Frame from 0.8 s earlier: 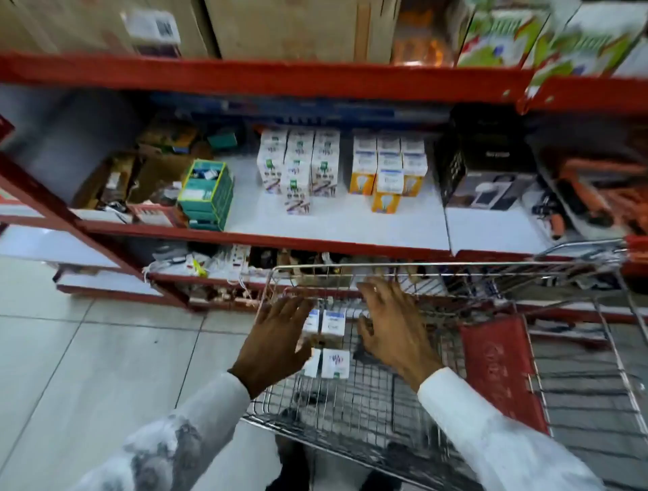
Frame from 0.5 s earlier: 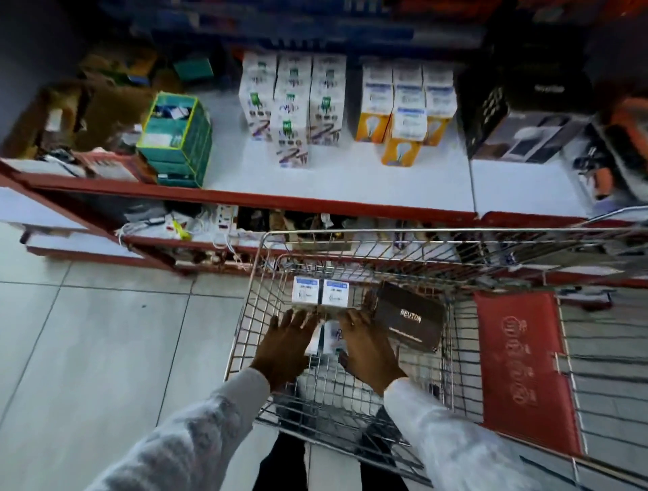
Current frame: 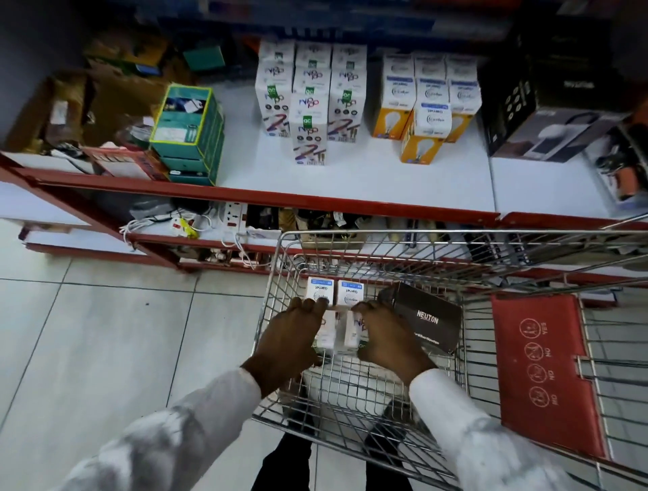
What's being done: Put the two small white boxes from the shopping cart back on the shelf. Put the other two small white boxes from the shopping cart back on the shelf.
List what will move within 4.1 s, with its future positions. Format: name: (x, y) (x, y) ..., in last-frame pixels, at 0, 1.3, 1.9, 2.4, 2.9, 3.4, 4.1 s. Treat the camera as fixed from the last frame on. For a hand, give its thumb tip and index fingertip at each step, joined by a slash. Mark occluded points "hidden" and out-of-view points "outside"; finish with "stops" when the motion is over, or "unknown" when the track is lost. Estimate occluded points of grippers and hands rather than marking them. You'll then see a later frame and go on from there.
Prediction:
white Nippo bulb box: (325, 331) (275, 120) stops
white Nippo bulb box: (353, 331) (342, 124) (346, 127) stops
white, blue and orange bulb box: (320, 291) (320, 291) (320, 291) (320, 291) (327, 292) (398, 196) (406, 128)
white, blue and orange bulb box: (350, 294) (350, 294) (350, 294) (350, 294) (354, 292) (472, 199) (465, 130)
left hand: (308, 351)/(325, 300) (270, 133)/(274, 92) (285, 203)/(291, 143) (319, 307)/(330, 268) (311, 300)/(326, 271) (398, 213)/(403, 153) (400, 144)/(402, 106)
right hand: (360, 356)/(353, 313) (352, 136)/(348, 95) (354, 207)/(361, 148) (356, 299)/(350, 271) (355, 312)/(352, 279) (470, 224)/(476, 172) (470, 142)/(473, 104)

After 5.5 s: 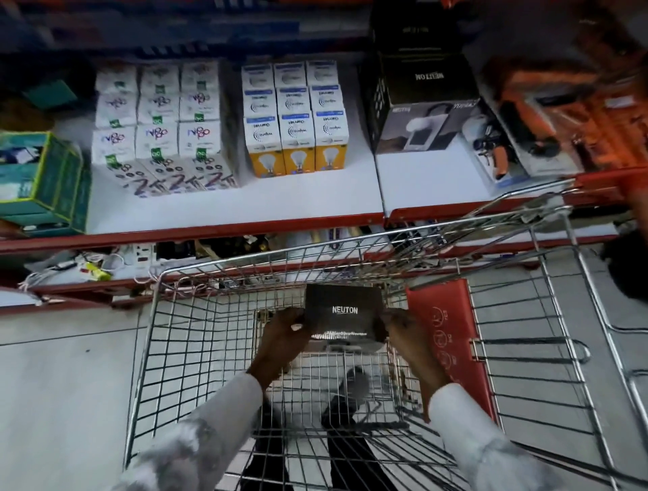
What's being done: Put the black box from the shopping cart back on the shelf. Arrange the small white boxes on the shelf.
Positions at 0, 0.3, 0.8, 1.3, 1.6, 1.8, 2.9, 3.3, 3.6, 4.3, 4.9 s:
white Nippo bulb box: (119, 158) (119, 158) (119, 158) (119, 158) (119, 158) (119, 158) (119, 158) (119, 158) (119, 158) (120, 157) (140, 160)
black Neuton box: (344, 317) (370, 283) (439, 129) (431, 146) (433, 146) (436, 146) (444, 146) stops
left hand: (318, 325)/(320, 320) (318, 275)/(315, 277) (415, 129)/(401, 117) (422, 145)/(400, 135) (415, 154)/(396, 138) (416, 152)/(399, 137) (264, 135)/(264, 157) (264, 132)/(266, 152) (262, 134)/(261, 152) (95, 150)/(92, 162) (114, 153)/(111, 155)
right hand: (384, 312)/(375, 319) (443, 260)/(431, 267) (511, 115)/(503, 117) (478, 150)/(472, 142) (483, 142)/(478, 129) (486, 142)/(480, 129) (333, 121)/(344, 139) (335, 127)/(331, 130) (332, 130)/(330, 131) (213, 150)/(231, 163) (185, 148)/(216, 145)

